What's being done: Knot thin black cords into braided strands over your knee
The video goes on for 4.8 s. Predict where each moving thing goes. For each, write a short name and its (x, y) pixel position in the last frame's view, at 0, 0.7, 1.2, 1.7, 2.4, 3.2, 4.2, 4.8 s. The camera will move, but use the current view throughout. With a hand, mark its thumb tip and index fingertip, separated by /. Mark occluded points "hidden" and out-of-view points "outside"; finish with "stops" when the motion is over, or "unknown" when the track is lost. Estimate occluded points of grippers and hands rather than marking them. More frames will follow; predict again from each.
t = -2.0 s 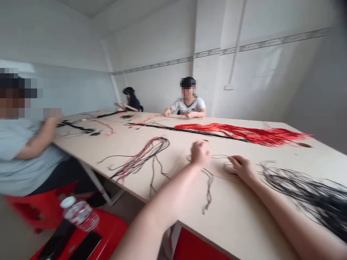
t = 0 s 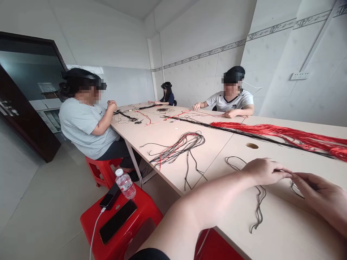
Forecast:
thin black cord: (287, 174) (269, 159) (267, 152) (171, 218) hidden hidden outside outside
left hand: (292, 176)/(292, 172) (250, 152)/(254, 154) (239, 150)/(241, 154) (58, 249)/(58, 246) unknown
right hand: (290, 180)/(291, 179) (294, 169)/(292, 173) (317, 165)/(306, 165) (295, 179)/(293, 180) unknown

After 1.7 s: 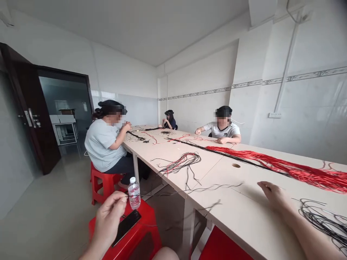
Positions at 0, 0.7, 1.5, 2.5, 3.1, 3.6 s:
thin black cord: (182, 192) outside outside outside outside outside
left hand: (128, 198)/(127, 197) outside/(169, 259) outside outside (139, 230)/(137, 215) (139, 228)/(139, 213)
right hand: (259, 184)/(260, 187) outside outside outside outside outside

